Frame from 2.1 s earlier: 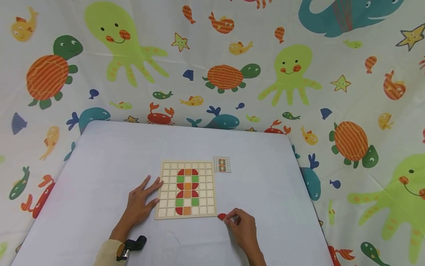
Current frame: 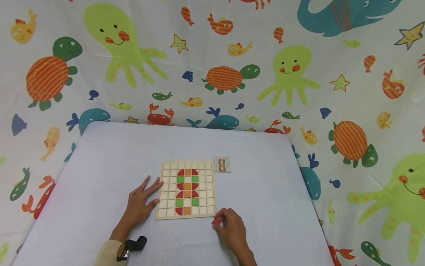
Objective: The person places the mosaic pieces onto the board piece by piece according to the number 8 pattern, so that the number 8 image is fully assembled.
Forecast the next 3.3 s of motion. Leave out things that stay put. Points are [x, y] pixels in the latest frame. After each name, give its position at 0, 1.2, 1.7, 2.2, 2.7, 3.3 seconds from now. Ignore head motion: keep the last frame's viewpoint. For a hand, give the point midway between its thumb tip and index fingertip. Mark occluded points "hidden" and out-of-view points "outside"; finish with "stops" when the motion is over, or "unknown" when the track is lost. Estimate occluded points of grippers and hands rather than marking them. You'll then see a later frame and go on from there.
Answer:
red quarter-circle mosaic piece: [216, 222] [214, 222] [215, 223] [216, 223] [202, 212] hidden
right hand: [210, 224] [209, 224] [210, 226] [211, 226] [200, 211] unknown

